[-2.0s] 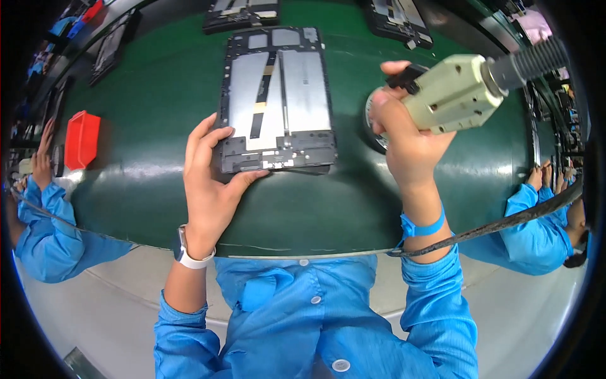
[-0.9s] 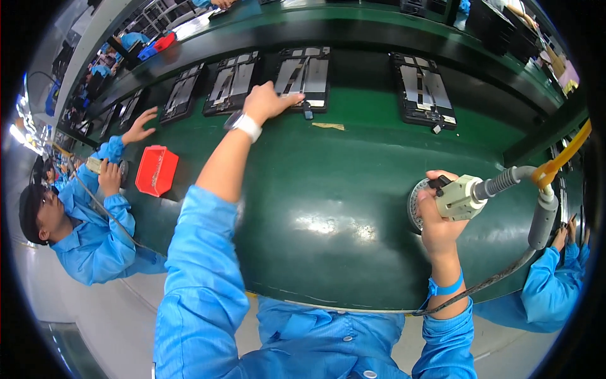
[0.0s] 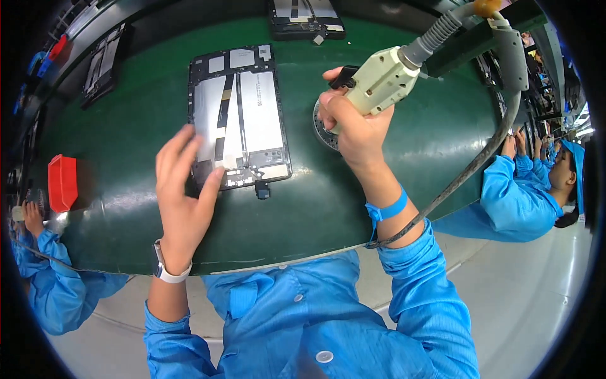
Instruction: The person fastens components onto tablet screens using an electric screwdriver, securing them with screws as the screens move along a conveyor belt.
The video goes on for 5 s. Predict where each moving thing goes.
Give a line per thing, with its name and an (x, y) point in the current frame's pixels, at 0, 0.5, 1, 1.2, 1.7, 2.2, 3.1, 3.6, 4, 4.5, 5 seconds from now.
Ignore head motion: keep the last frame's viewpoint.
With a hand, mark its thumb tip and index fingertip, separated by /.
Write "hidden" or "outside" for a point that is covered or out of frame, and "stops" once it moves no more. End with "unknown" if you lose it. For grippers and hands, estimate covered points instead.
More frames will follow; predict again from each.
pale green electric screwdriver: (382, 81) (376, 79) (399, 84) (391, 96) (375, 101) (363, 106) (394, 72) (432, 79) (331, 99) (326, 101) (370, 89)
black-framed tablet screen: (239, 116) (236, 114) (233, 116) (233, 114) (232, 115) (233, 113) (233, 114) (228, 114) (224, 119) stops
left hand: (209, 170)/(199, 139) (259, 197)/(269, 183) (271, 182)/(270, 168) (277, 180)/(274, 168) (277, 175)/(277, 163) (278, 176)/(276, 166) (275, 176)/(272, 163) (260, 180)/(257, 164) (258, 180)/(253, 165) (262, 181)/(261, 158) (253, 183)/(252, 166)
right hand: (328, 97)/(329, 75) (324, 96)/(324, 76) (327, 100)/(328, 70) (314, 116)/(313, 81) (304, 126)/(297, 93) (293, 129)/(295, 101) (344, 85)/(345, 72) (364, 79)/(349, 52) (269, 121)/(258, 93) (256, 136)/(254, 110) (299, 107)/(293, 78)

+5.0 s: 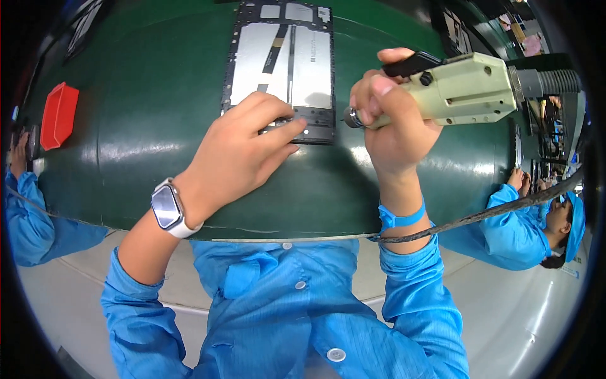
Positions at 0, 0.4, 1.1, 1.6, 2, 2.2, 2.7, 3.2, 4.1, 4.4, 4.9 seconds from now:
pale green electric screwdriver: (459, 91) (456, 92) (454, 89) (457, 87) (444, 101) (445, 104) (437, 100) (442, 96) (446, 60) (443, 56) (461, 73)
black-framed tablet screen: (281, 70) (338, 71) (364, 66) (343, 57) (273, 53) (269, 28) (287, 1) (129, 2) outside stops
black-framed tablet screen: outside outside outside outside outside outside outside outside (293, 16) (305, 48) (298, 50)
left hand: (287, 149)/(294, 129) (286, 143)/(290, 130) (290, 153)/(294, 135) (274, 144)/(280, 114) (226, 151)/(205, 104) (224, 130)/(196, 84) (231, 56)/(217, 41) (94, 25)/(96, 23) (210, 47)/(215, 34) (228, 106)/(223, 73) (282, 153)/(305, 138)
right hand: (383, 80)/(382, 50) (373, 80)/(376, 50) (368, 80)/(378, 51) (369, 77)/(380, 48) (371, 91)/(386, 63) (363, 91)/(381, 63) (368, 89)/(386, 65) (390, 87)/(411, 66) (404, 51)/(409, 43) (401, 49)/(405, 39) (407, 62)/(415, 43)

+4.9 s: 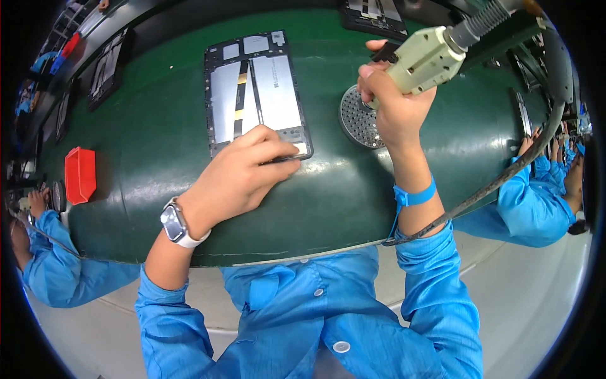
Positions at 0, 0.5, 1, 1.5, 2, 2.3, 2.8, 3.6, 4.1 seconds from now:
pale green electric screwdriver: (424, 62) (415, 59) (414, 69) (381, 84) (363, 92) (455, 99) (444, 101) (430, 84) (359, 66)
left hand: (276, 181)/(291, 165) (282, 174)/(293, 165) (287, 164)/(289, 152) (290, 166)/(292, 153) (289, 167)/(292, 153) (289, 165)/(292, 152) (288, 168)/(293, 157) (273, 167)/(284, 155) (270, 168)/(283, 156)
right hand: (366, 69)/(371, 46) (360, 72)/(367, 57) (351, 84)/(353, 59) (309, 112)/(305, 83) (298, 116)/(300, 84) (393, 98)/(401, 78) (390, 100)/(394, 84) (379, 90)/(382, 74) (287, 98)/(286, 72)

